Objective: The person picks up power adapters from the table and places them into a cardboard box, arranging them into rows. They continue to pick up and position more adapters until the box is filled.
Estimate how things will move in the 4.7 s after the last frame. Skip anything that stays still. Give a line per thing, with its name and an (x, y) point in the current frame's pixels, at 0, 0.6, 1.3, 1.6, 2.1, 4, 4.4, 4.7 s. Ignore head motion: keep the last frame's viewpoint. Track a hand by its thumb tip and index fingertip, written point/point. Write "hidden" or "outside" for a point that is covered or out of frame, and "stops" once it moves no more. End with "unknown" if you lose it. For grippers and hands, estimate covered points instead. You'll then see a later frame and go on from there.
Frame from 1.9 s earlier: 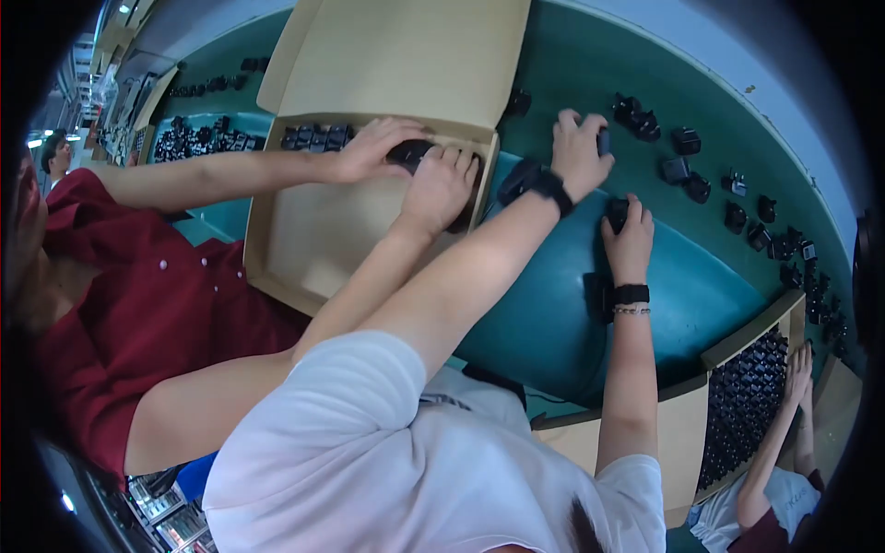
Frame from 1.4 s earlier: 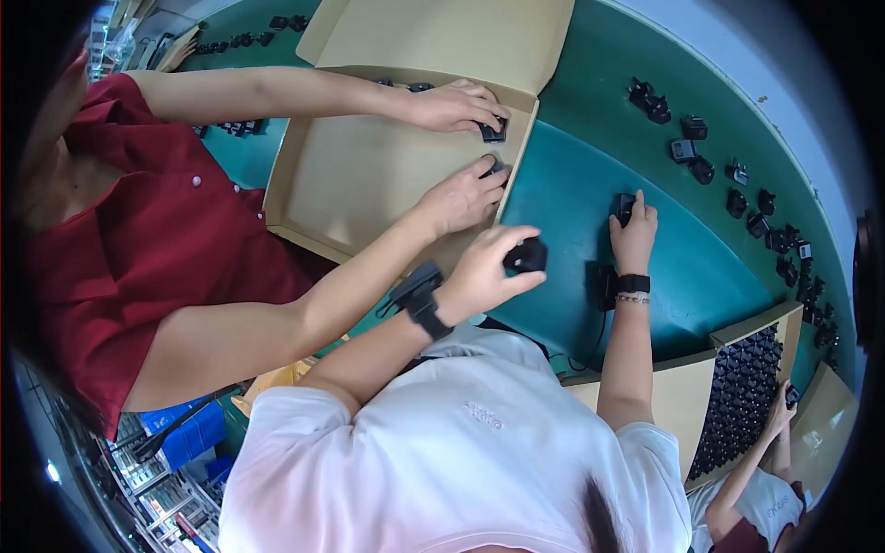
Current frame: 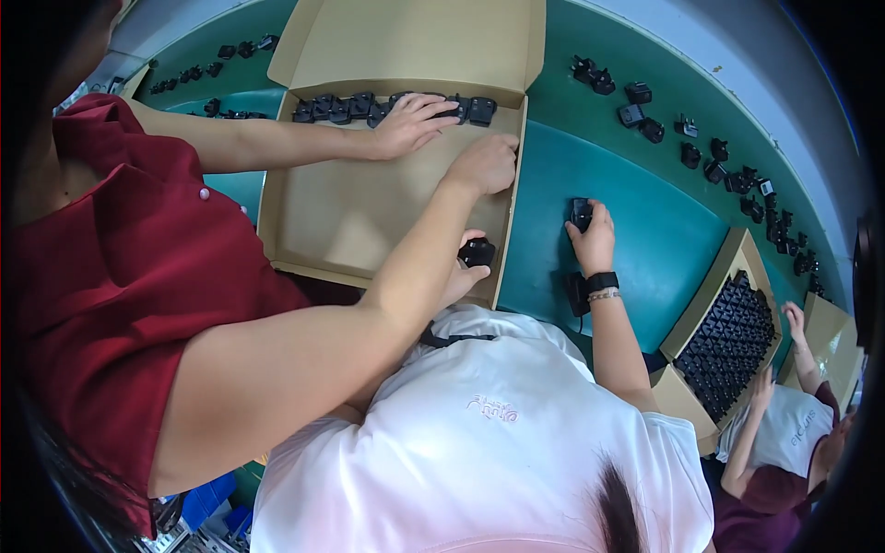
black power adapter: (579, 213) (589, 217) (521, 156) (530, 160) (538, 151) (614, 183) stops
black power adapter: (477, 253) (478, 249) (486, 155) (501, 156) (511, 152) (595, 177) stops
left hand: (487, 271)/(484, 236) (486, 262)/(478, 227) (494, 171)/(474, 141) (509, 171)/(487, 140) (519, 166)/(507, 150) (614, 285)/(619, 276) (668, 254)/(672, 238) (691, 182)/(696, 160)
right hand: (570, 225)/(591, 201) (582, 228)/(603, 205) (514, 178)/(529, 157) (528, 178)/(541, 164) (543, 171)/(552, 161) (648, 144)/(653, 134) (679, 165)/(695, 147) (687, 164)/(707, 140)

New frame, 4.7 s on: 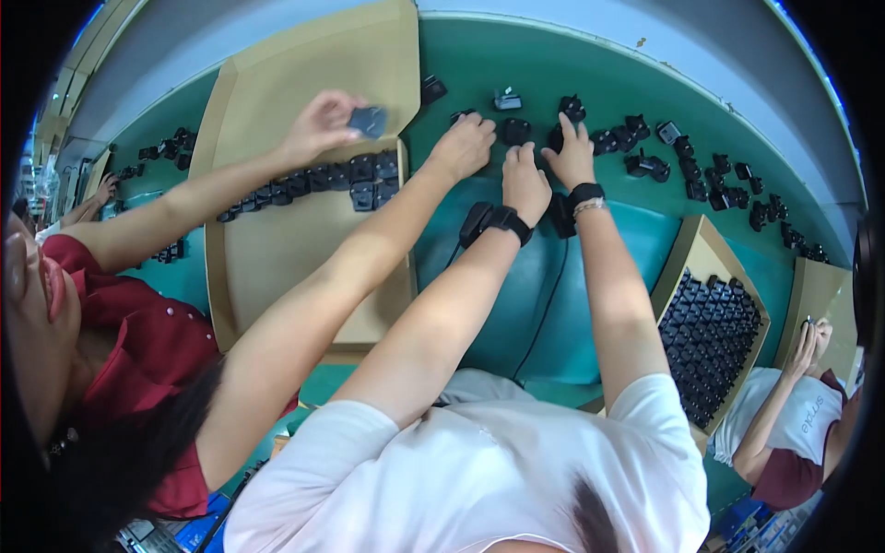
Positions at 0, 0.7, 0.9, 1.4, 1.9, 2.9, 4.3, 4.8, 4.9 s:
black power adapter: (516, 131) (505, 205) (428, 287) (367, 280) (302, 238) (320, 210) (312, 212) stops
black power adapter: (559, 138) (556, 182) (519, 248) (428, 264) (326, 234) (334, 202) (325, 208) stops
black power adapter: hidden hidden hidden hidden hidden hidden (517, 195) (263, 234) (275, 233)
black power adapter: hidden hidden hidden hidden hidden hidden (542, 147) (298, 242) (288, 238)
left hand: (538, 166)/(534, 139) (520, 219)/(495, 180) (455, 296)/(414, 265) (391, 287)/(361, 265) (319, 248)/(294, 223) (335, 224)/(314, 198) (517, 222)/(526, 193) (274, 247)/(257, 221) (280, 243)/(266, 216)
right hand: (547, 149)/(563, 112) (561, 198)/(561, 157) (535, 259)/(522, 215) (428, 281)/(429, 239) (344, 244)/(328, 212) (343, 219)/(342, 198) (544, 151)/(546, 128) (307, 249)/(306, 223) (291, 248)/(299, 224)

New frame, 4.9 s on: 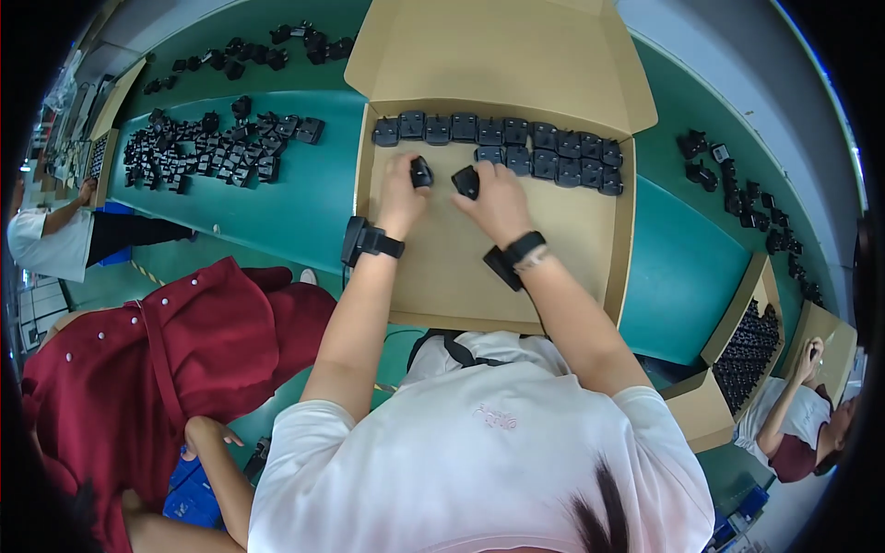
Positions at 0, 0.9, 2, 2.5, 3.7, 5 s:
black power adapter: (519, 160) (519, 160) (523, 166) (535, 170) stops
black power adapter: (420, 173) (435, 160) (434, 155) (433, 154) hidden (416, 194)
black power adapter: (466, 181) (453, 151) (471, 210) stops
black power adapter: hidden hidden hidden hidden (689, 154) (698, 247)
left hand: (422, 186)/(414, 150) (444, 171)/(431, 152) (448, 162)/(416, 142) (443, 171)/(419, 146) (537, 300)/(538, 296) (646, 157)/(641, 149)
right hand: (460, 195)/(479, 169) (461, 170)/(463, 153) (517, 184)/(515, 159) (592, 219)/(597, 199) (642, 229)/(641, 219) (685, 256)/(700, 236)

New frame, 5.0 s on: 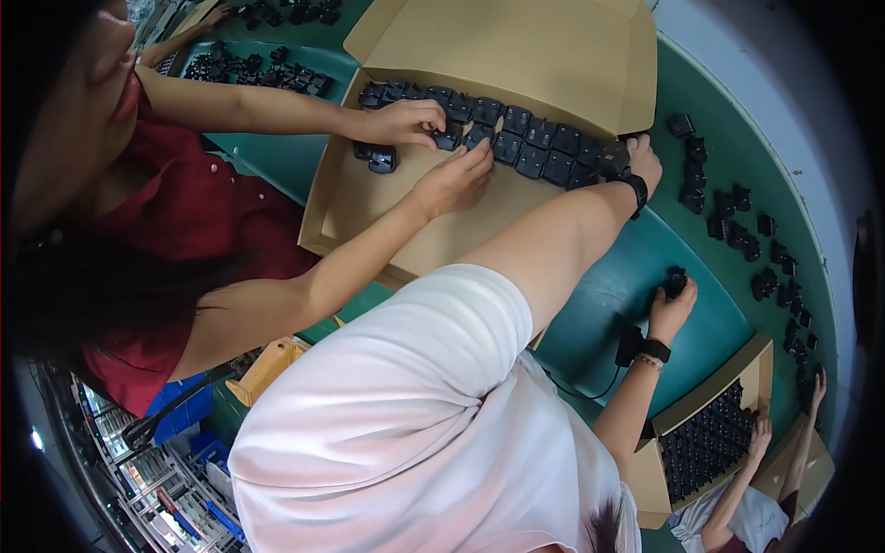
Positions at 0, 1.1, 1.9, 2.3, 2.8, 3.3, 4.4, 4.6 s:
black power adapter: (673, 282) (678, 287) (659, 310) (663, 312) (665, 320) (640, 302) (590, 238) (592, 240)
black power adapter: hidden (632, 295) (458, 317) (447, 336) (488, 332) (470, 287) (553, 218) (554, 213)
left hand: (645, 166)/(643, 157) (634, 298)/(643, 268) (480, 319)/(478, 287) (467, 336)/(464, 304) (487, 314)/(494, 294) (473, 297)/(482, 255) (563, 237)/(552, 193) (563, 232)/(552, 190)
right hand: (664, 290)/(688, 274) (670, 288)/(693, 277) (650, 301)/(681, 298) (651, 301)/(687, 297) (655, 313)/(685, 297) (628, 291)/(660, 281) (596, 256)/(597, 226) (599, 267)/(604, 238)

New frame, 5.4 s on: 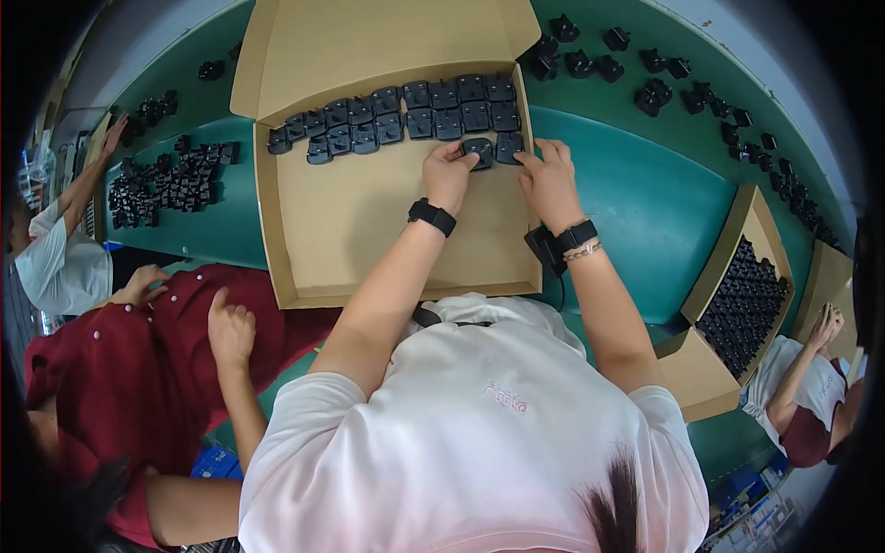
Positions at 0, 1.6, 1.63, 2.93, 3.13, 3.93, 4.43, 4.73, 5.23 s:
black power adapter: hidden (620, 153) (591, 168) (419, 178) (430, 166) (430, 152) stops
black power adapter: hidden (647, 120) (640, 122) (446, 151) (449, 148) (456, 151) stops
black power adapter: hidden hidden hidden hidden hidden hidden (599, 62) (595, 98) (601, 91)
left hand: (475, 153)/(463, 144) (619, 152)/(638, 121) (590, 175)/(609, 138) (428, 194)/(410, 162) (434, 183)/(418, 157) (427, 166)/(412, 137) (596, 68)/(599, 38) (586, 36)/(578, 24) (649, 188)/(668, 155)
right hand: (526, 175)/(519, 154) (639, 123)/(656, 102) (632, 131)/(650, 107) (449, 168)/(453, 142) (453, 165)/(455, 139) (512, 163)/(512, 146) (591, 71)/(599, 53) (590, 103)/(596, 84) (589, 96)/(599, 84)

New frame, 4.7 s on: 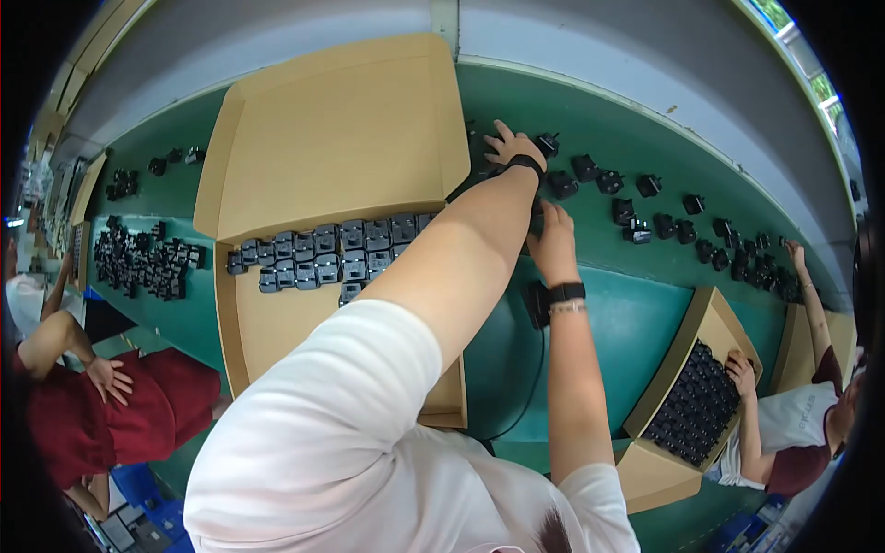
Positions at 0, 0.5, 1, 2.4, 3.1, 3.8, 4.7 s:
black power adapter: (442, 288) (446, 289) (446, 289) (446, 289) (446, 289) (425, 292) (407, 301)
black power adapter: hidden (560, 343) (298, 325) (305, 328) (315, 311) (297, 301) (297, 301)
black power adapter: (538, 218) (534, 218) (306, 343) (294, 330) (312, 300) hidden (305, 305)
left hand: (533, 148)/(526, 134) (556, 353)/(577, 322) (308, 337)/(299, 314) (320, 342)/(299, 312) (333, 328)/(309, 301) (356, 327)/(333, 288) (521, 355)/(538, 315)
right hand: (532, 225)/(540, 202) (531, 218)/(542, 204) (351, 345)/(346, 329) (343, 332)/(323, 314) (352, 305)/(343, 285) (450, 283)/(461, 257) (559, 301)/(582, 282)

